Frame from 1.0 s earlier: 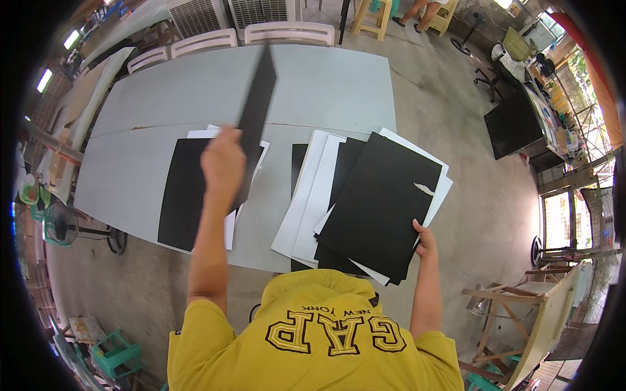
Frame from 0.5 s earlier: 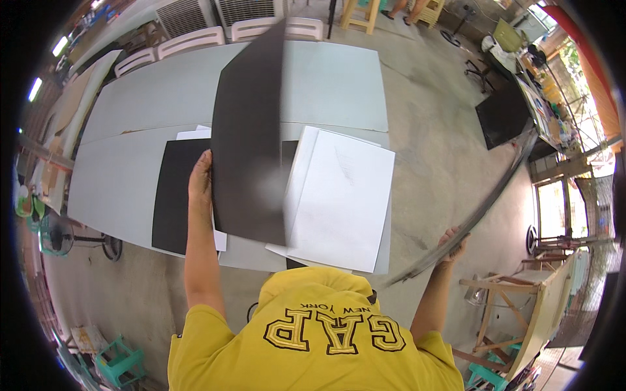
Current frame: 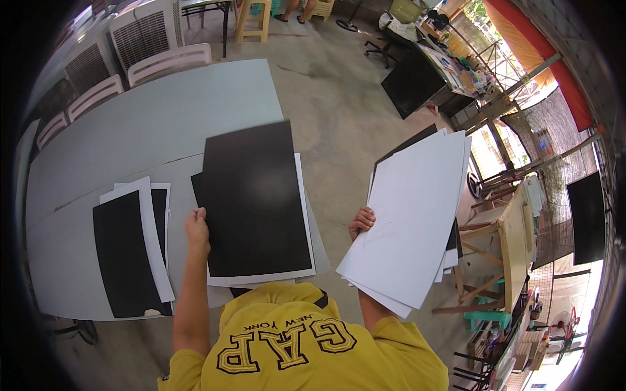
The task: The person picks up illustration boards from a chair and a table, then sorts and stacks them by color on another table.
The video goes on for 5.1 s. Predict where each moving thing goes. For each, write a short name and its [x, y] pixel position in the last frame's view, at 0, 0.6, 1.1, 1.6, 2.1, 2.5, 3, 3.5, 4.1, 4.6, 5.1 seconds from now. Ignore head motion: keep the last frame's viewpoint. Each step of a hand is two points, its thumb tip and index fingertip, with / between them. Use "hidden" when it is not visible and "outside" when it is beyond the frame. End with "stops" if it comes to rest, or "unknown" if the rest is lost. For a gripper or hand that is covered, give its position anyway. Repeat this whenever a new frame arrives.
bunch of black and white boards: [411, 217] [387, 205] [380, 190] [407, 210] [382, 191] [298, 196] [302, 204] [353, 204] [440, 238] [428, 239] [429, 231]
black board with white back: hidden hidden hidden [340, 184] [251, 214] [251, 214] [251, 214] [251, 214] [271, 217] [277, 219] [226, 181]
left hand: [200, 209]/[205, 213] [327, 226]/[325, 214] [357, 240]/[362, 199] [306, 219]/[304, 185] [299, 231]/[304, 212] [217, 234]/[213, 226] [258, 233]/[249, 230] [240, 240]/[234, 228] [313, 268]/[325, 252] [311, 266]/[322, 257] [186, 213]/[183, 184]
right hand: [371, 213]/[373, 214] [356, 208]/[351, 208] [351, 205]/[342, 204] [355, 203]/[343, 200] [370, 199]/[356, 194] [330, 198]/[329, 198] [329, 209]/[328, 207] [384, 222]/[373, 217] [427, 256]/[422, 245] [415, 254]/[410, 247] [415, 250]/[409, 240]

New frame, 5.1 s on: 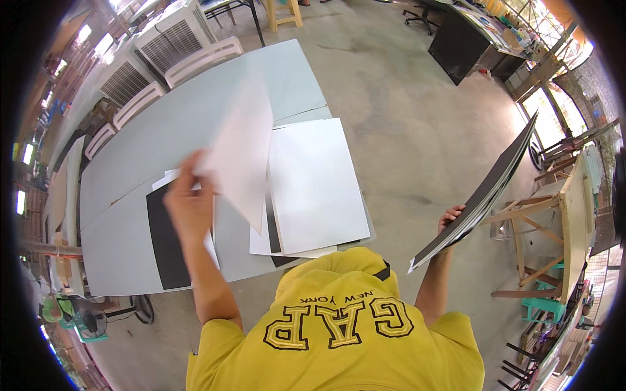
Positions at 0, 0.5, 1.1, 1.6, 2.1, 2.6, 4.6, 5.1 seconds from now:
bunch of black and white boards: [483, 198] [480, 194] [477, 183] [446, 156] [395, 151] [347, 176] [441, 229] [442, 228]
black board with white back: [243, 147] [221, 182] [201, 157] [305, 202] [312, 184] [290, 191] hidden hidden
white illustration board: [256, 191] [256, 191] [256, 191] [256, 191] [256, 191] [256, 195] [326, 166] [304, 152]
left hand: [214, 182]/[209, 156] [196, 240]/[189, 232] [227, 218]/[232, 202] [379, 254]/[379, 249] [341, 241]/[346, 236] [263, 212]/[256, 207] [285, 208]/[288, 192] [273, 196]/[273, 184]
right hand: [469, 219]/[462, 208] [469, 210]/[459, 195] [462, 198]/[455, 189] [441, 188]/[433, 182] [429, 165]/[419, 161] [380, 174]/[380, 172] [437, 175]/[425, 166] [439, 189]/[436, 190]

